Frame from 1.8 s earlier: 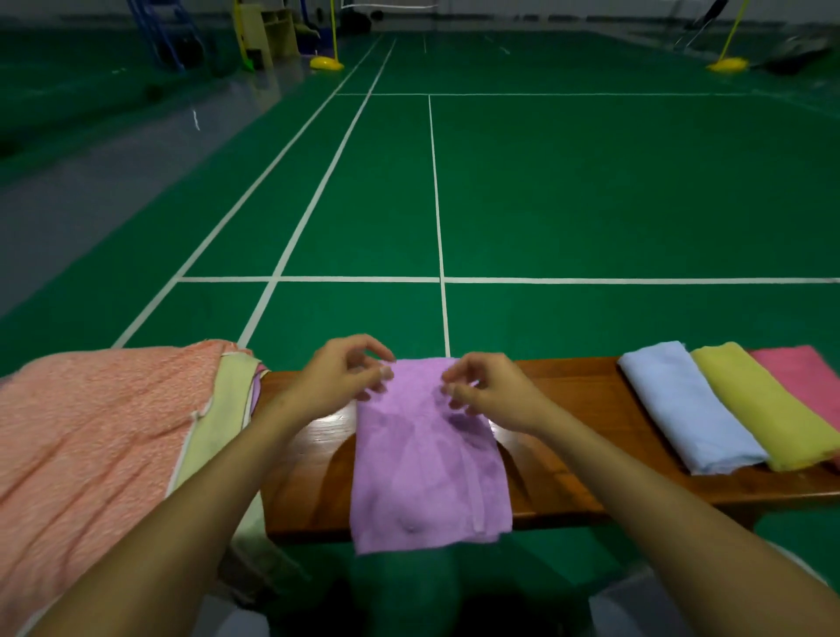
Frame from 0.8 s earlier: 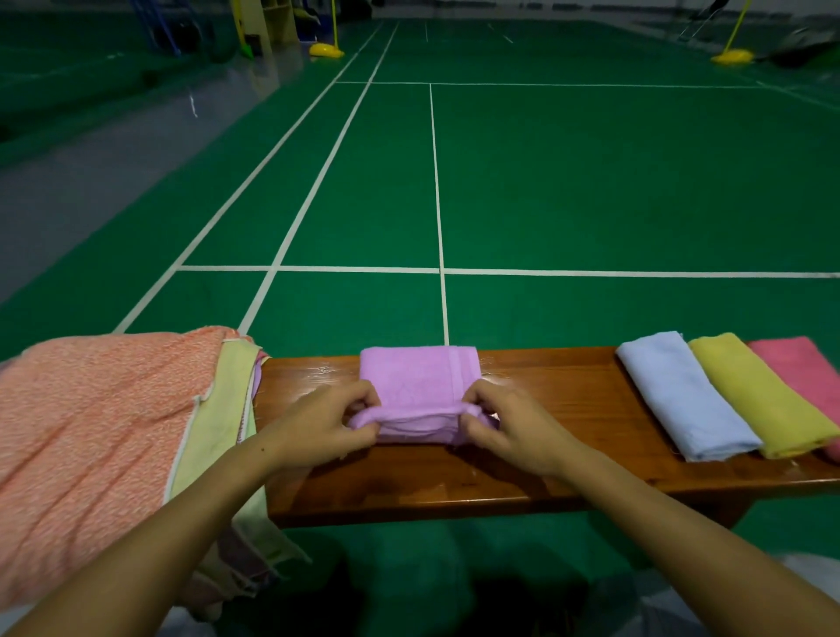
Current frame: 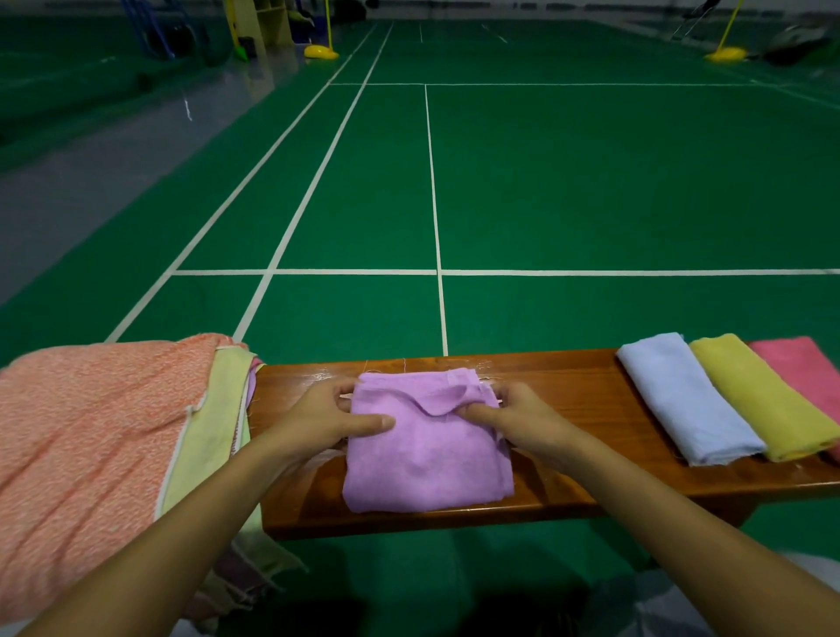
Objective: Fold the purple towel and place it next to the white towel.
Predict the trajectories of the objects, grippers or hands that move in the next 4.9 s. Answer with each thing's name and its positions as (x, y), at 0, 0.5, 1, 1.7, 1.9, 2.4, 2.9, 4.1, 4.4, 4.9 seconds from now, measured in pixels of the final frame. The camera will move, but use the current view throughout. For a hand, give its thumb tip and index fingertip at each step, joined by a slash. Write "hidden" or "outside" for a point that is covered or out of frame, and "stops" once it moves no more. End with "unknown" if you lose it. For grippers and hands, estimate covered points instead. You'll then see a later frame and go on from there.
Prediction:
purple towel: (427, 441) (426, 433) (416, 421) (415, 418) (411, 411) (417, 417) (416, 425) (413, 459) (433, 423) (560, 393)
left hand: (397, 417)/(390, 394) (382, 365)/(367, 339) (406, 415)/(390, 370) (370, 482)/(385, 432) (367, 461)/(373, 436) (368, 412)/(370, 408) (368, 392)/(355, 390) (395, 397)/(370, 403) (420, 361)/(401, 364) (555, 340)/(521, 331)
right hand: (459, 409)/(459, 412) (463, 361)/(468, 349) (437, 416)/(446, 369) (465, 478)/(446, 422) (466, 458)/(444, 425) (475, 405)/(464, 409) (465, 400)/(475, 413) (407, 441)/(425, 401) (429, 439)/(444, 382) (595, 416)/(597, 374)

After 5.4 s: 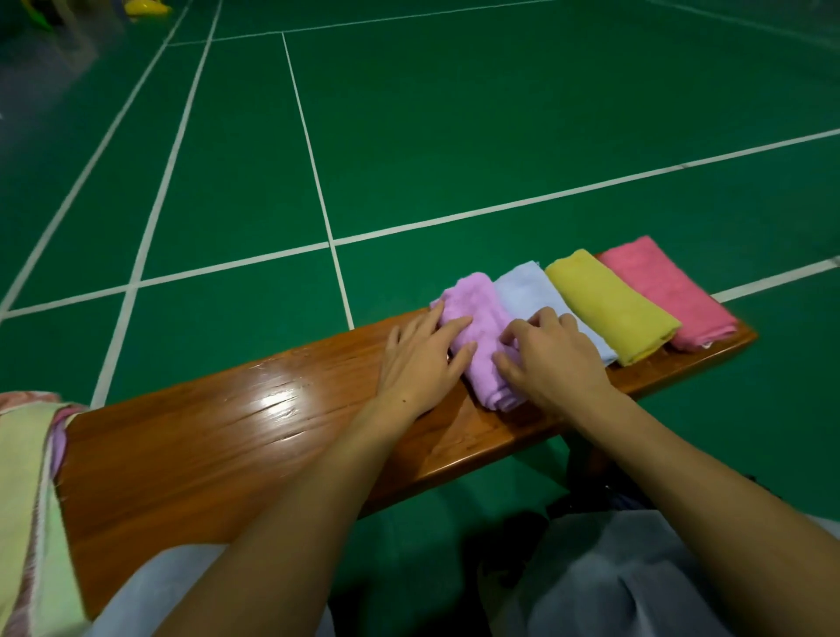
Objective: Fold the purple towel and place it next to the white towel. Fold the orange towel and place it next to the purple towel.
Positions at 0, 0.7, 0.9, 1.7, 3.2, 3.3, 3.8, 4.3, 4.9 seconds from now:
orange towel: (26, 397) (26, 397) (26, 397) outside (265, 484) (263, 485) (221, 478) (219, 443) (160, 435)
left hand: (473, 339)/(468, 314) (183, 394)/(179, 402) (2, 478)/outside outside (192, 478)/(191, 421) (162, 471)/(174, 430) outside outside outside
right hand: (497, 345)/(509, 332) (263, 386)/(277, 373) (126, 449)/(151, 433) outside (323, 408)/(319, 400) (329, 399)/(322, 385) (357, 325)/(339, 289) (315, 283)/(327, 218) (318, 181)/(379, 261)

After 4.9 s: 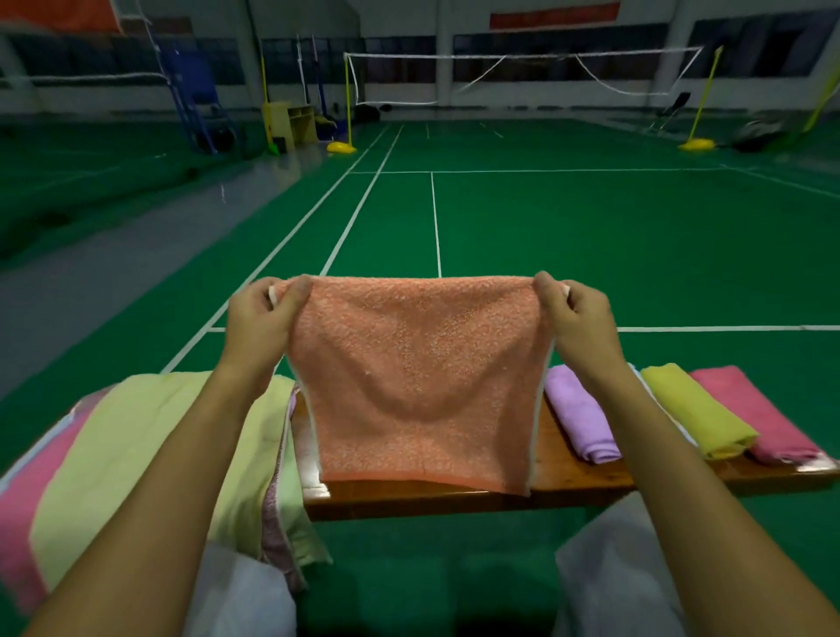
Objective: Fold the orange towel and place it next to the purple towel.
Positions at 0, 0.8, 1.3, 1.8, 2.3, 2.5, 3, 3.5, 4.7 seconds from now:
orange towel: (420, 381) (415, 435) (417, 444) (421, 445) (406, 443) (403, 443) (403, 439) (392, 432) (432, 313)
left hand: (309, 278)/(303, 307) (338, 344)/(326, 378) (359, 355)/(349, 373) (433, 417)/(429, 416) (438, 424)/(442, 423) (431, 415)/(433, 416) (431, 404)/(423, 403) (411, 394)/(406, 390) (398, 258)/(392, 265)
right hand: (538, 278)/(559, 316) (478, 345)/(495, 370) (496, 386)/(504, 394) (479, 425)/(478, 429) (469, 462)/(464, 448) (480, 465)/(482, 463) (472, 418)/(464, 419) (459, 402)/(450, 390) (470, 265)/(472, 275)

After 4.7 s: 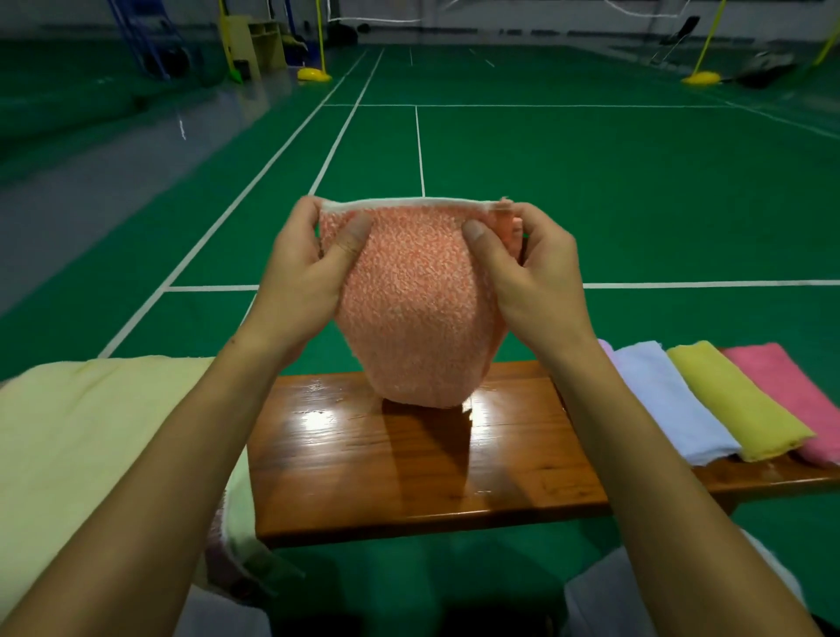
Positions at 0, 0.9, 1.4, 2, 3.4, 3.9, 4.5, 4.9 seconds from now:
orange towel: (420, 302) (421, 437) (419, 456) (416, 433) (413, 432) (408, 427) stops
left hand: (368, 218)/(360, 228) (386, 323)/(369, 314) (369, 407)/(369, 388) (375, 512)/(376, 472) (373, 384)/(366, 389) (370, 377)/(349, 372) (396, 424)/(389, 381) (376, 485)/(376, 432)
right hand: (476, 229)/(478, 243) (444, 317)/(452, 315) (453, 402)/(450, 402) (462, 497)/(451, 462) (450, 383)/(445, 381) (447, 380)/(470, 388) (429, 424)/(436, 381) (457, 479)/(446, 434)

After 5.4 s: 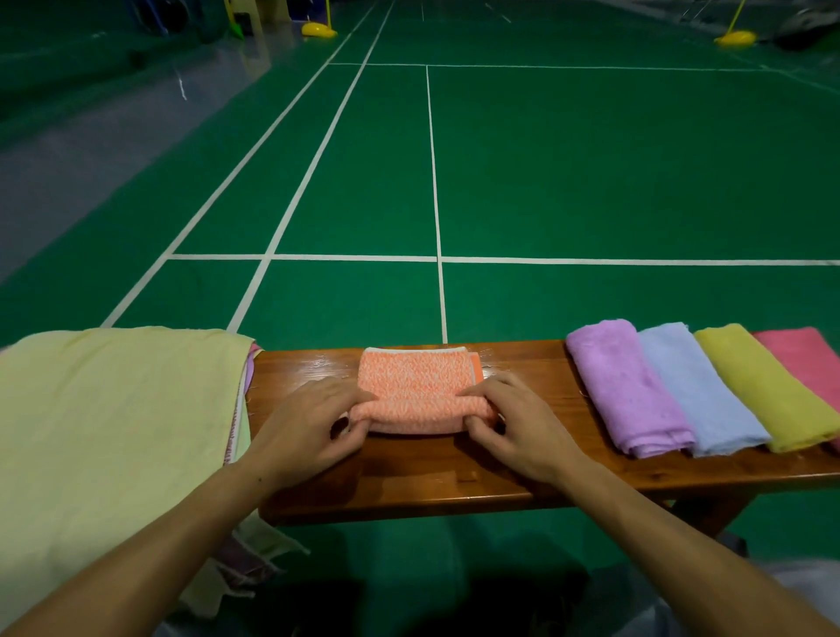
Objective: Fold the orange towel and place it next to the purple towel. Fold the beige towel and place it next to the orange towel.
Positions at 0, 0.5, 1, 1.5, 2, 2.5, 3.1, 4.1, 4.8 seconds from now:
orange towel: (420, 394) (417, 409) (417, 416) (412, 428) (413, 428) (475, 391) (558, 380) (565, 379) (565, 379)
beige towel: (112, 433) (112, 433) (112, 433) (112, 433) (112, 433) (112, 433) (112, 433) (112, 433) (89, 470)
left hand: (369, 422)/(375, 405) (370, 382)/(360, 399) (389, 397)/(395, 373) (380, 389)/(364, 387) (402, 383)/(392, 377) (468, 334)/(462, 330) (552, 360)/(556, 335) (362, 381)/(355, 380) (22, 462)/(13, 436)
right hand: (468, 418)/(463, 396) (466, 379)/(476, 399) (438, 390)/(445, 366) (439, 419)/(457, 405) (409, 442)/(430, 371) (479, 416)/(502, 355) (570, 385)/(576, 371) (412, 382)/(419, 373) (164, 426)/(189, 403)

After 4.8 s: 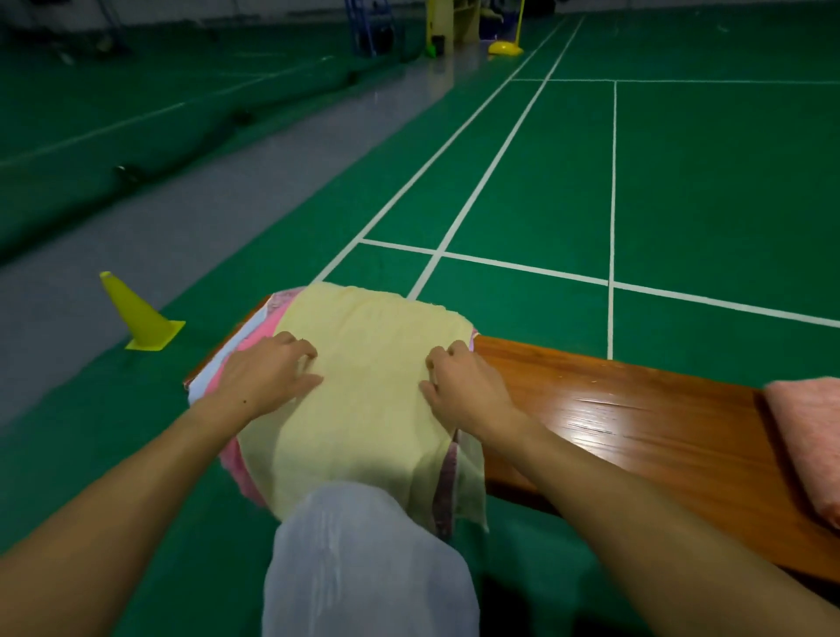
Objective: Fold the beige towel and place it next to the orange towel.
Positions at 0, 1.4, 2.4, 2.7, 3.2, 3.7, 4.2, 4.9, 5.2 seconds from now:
beige towel: (361, 394) (634, 454) (643, 476) (714, 470) (774, 413) outside (683, 475) (593, 448) (593, 448)
left hand: (321, 374)/(315, 353) (577, 416)/(555, 396) (527, 348)/(524, 363) (560, 287)/(553, 256) (576, 192)/(560, 179) (619, 121)/(567, 171) (555, 217)/(499, 262) (532, 288)/(525, 287) (586, 324)/(588, 324)
right hand: (420, 376)/(436, 362) (725, 405)/(722, 413) (810, 404)/(783, 383) outside outside outside outside (727, 328)/(734, 324) (742, 424)/(755, 420)

